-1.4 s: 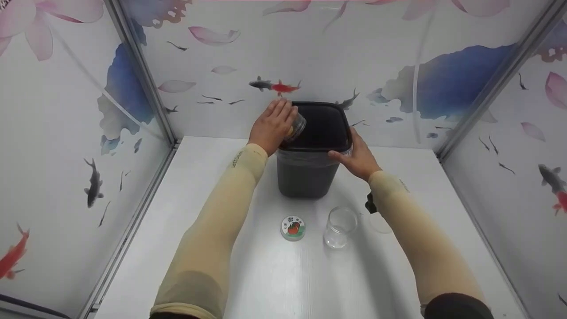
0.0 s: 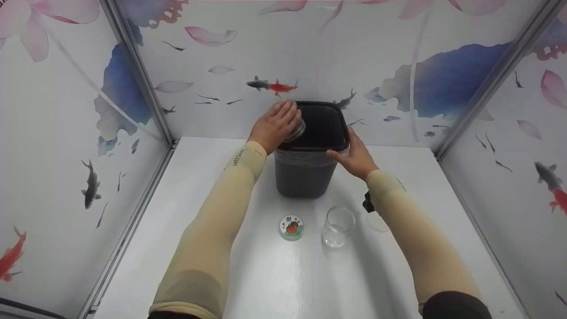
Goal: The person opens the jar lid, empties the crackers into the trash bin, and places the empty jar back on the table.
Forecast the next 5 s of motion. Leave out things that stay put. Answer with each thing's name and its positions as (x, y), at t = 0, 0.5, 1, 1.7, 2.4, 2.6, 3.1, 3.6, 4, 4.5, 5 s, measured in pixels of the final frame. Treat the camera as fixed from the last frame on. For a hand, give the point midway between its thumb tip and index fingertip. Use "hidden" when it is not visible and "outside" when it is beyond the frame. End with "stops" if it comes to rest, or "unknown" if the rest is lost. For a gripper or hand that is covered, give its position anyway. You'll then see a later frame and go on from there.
small clear glass jar: (293, 127) (293, 127) (288, 119) (239, 139) (260, 198) (262, 205) stops
left hand: (294, 120) (292, 122) (284, 116) (245, 143) (264, 201) (266, 208) (266, 211) (265, 211) (264, 212) (263, 211) (242, 214)

